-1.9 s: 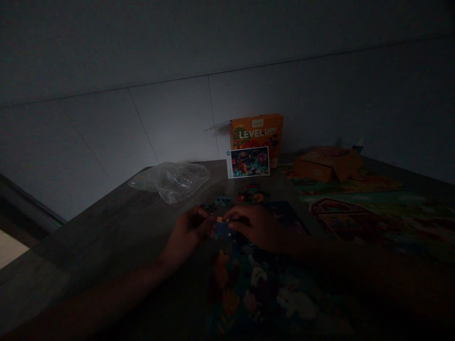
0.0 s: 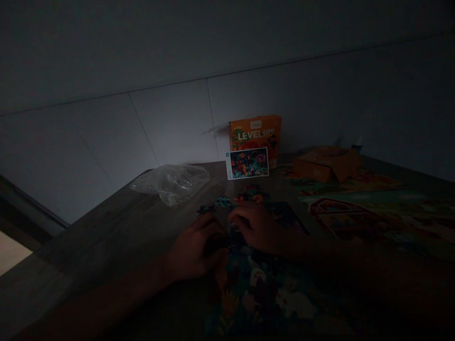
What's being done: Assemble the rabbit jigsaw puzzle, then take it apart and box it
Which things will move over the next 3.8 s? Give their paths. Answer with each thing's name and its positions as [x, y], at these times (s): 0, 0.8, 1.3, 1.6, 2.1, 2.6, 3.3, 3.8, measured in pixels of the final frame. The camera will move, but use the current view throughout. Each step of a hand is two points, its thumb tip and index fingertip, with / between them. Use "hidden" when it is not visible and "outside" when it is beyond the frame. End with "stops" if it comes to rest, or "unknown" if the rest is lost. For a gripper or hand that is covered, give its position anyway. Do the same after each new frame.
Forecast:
dark blue puzzle piece with star: [221, 241] [218, 236] [219, 235] [220, 241] [215, 253] [212, 243] [201, 237] [240, 262]
left hand: [224, 248]/[225, 239] [219, 224]/[219, 228] [219, 225]/[219, 227] [222, 231]/[223, 230] [205, 259]/[212, 248] [206, 237]/[215, 237] [198, 231]/[208, 230] [220, 283]/[239, 282]
right hand: [238, 220]/[229, 225] [236, 233]/[227, 232] [237, 230]/[228, 231] [235, 229]/[228, 231] [236, 230]/[228, 231] [235, 230]/[228, 230] [271, 160]/[269, 159] [268, 234]/[264, 227]

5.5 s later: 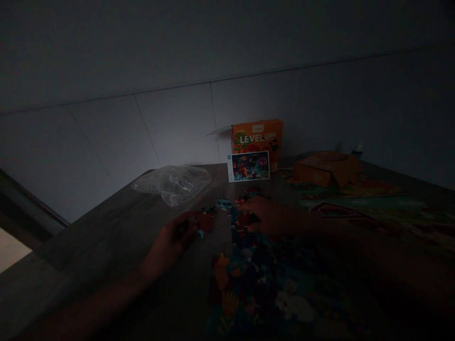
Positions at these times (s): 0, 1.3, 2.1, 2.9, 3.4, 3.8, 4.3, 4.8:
reddish puzzle piece with teal edge: [195, 227] [208, 268] [194, 269] [198, 265] [198, 266] [200, 263] stops
left hand: [198, 227]/[202, 216] [193, 283]/[204, 273] [184, 281]/[206, 276] [196, 275]/[194, 265] [192, 287]/[202, 263] [198, 283]/[200, 259] [199, 287]/[206, 262] [198, 285]/[207, 261]

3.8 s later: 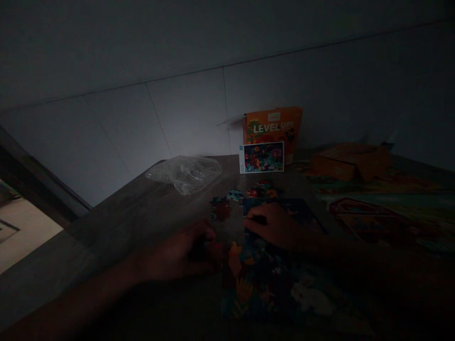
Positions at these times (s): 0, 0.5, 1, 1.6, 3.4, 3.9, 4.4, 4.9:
reddish puzzle piece with teal edge: [214, 250] [217, 253] [216, 253] [216, 255] [218, 255] [217, 253] [214, 246] [206, 223]
left hand: [212, 268]/[214, 246] [213, 271]/[219, 249] [212, 270]/[220, 248] [214, 269]/[229, 253] [210, 268]/[214, 249] [209, 265]/[210, 249] [211, 253]/[207, 246] [211, 271]/[236, 251]

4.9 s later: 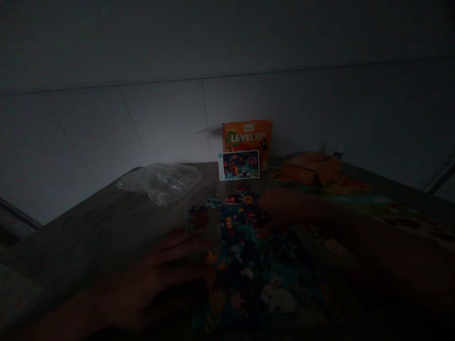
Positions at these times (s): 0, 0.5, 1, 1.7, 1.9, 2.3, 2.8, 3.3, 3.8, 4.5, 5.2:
blue and orange puzzle piece: hidden [243, 199] [231, 201] [229, 204] [230, 205] [228, 206] [217, 239] [214, 240] [211, 248] [214, 246] [215, 248]
left hand: [184, 287]/[211, 261] [188, 305]/[218, 278] [191, 266]/[207, 235] [195, 268]/[213, 253] [196, 266]/[214, 251] [193, 268]/[213, 242] [193, 267]/[212, 236] [194, 267]/[211, 251] [193, 256]/[205, 261] [197, 274]/[214, 261] [198, 274]/[215, 262]
right hand: [263, 231]/[265, 216] [263, 237]/[270, 223] [239, 214]/[241, 213] [232, 213]/[232, 211] [234, 213]/[233, 209] [234, 202]/[226, 193] [220, 238]/[214, 232] [219, 241]/[221, 236] [220, 251]/[206, 240] [229, 236]/[221, 241] [228, 244]/[215, 237]

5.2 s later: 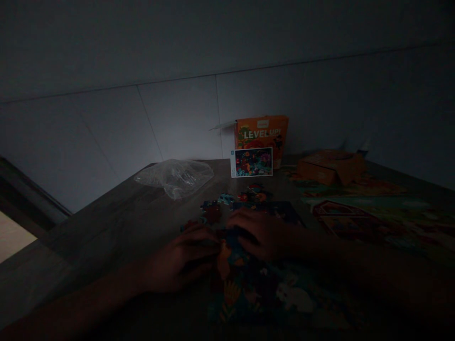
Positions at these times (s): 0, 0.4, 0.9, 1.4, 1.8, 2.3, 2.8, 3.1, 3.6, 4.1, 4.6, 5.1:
reddish puzzle piece with teal edge: [191, 226] [191, 226] [191, 226] hidden hidden hidden hidden hidden hidden [189, 237] [191, 260] [191, 256]
dark red puzzle piece: [213, 215] [213, 215] [213, 215] [213, 215] [213, 215] [213, 215] [209, 216] [205, 222] stops
left hand: [213, 266]/[229, 256] [212, 264]/[229, 258] [211, 264]/[229, 258] [211, 260]/[226, 259] [198, 230]/[204, 213] [201, 236]/[209, 222] [202, 233]/[207, 223] [199, 229]/[203, 228] [199, 231]/[204, 227] [196, 229]/[190, 230] [192, 216]/[190, 221] [189, 262]/[189, 257]
right hand: [241, 240]/[228, 233] [241, 244]/[231, 246] [244, 242]/[232, 237] [244, 238]/[231, 241] [255, 203]/[248, 201] [265, 179]/[262, 169] [272, 214]/[267, 206] [289, 215]/[284, 204] [304, 241]/[306, 224] [294, 258]/[305, 235] [268, 233]/[272, 224] [270, 245]/[265, 234]

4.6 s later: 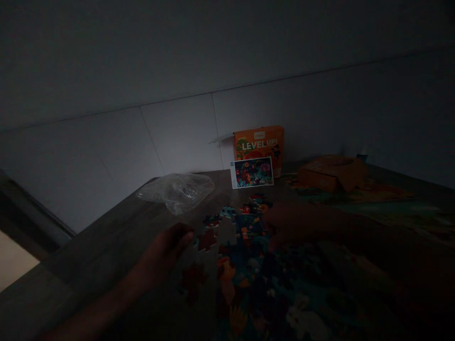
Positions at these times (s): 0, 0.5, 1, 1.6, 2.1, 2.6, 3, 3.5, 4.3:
reddish puzzle piece with teal edge: [192, 281] [192, 277] [199, 262] [208, 245] [218, 241] [224, 230] [227, 233] [213, 240] [202, 251]
left hand: [192, 234]/[190, 238] [190, 285]/[190, 278] unknown
right hand: [271, 248]/[275, 238] [274, 261]/[268, 249] [274, 258]/[270, 254] [232, 257]/[215, 234] [235, 242]/[220, 233] [247, 229]/[231, 219] [244, 235]/[228, 230] [242, 242]/[227, 240] [242, 242]/[231, 244]

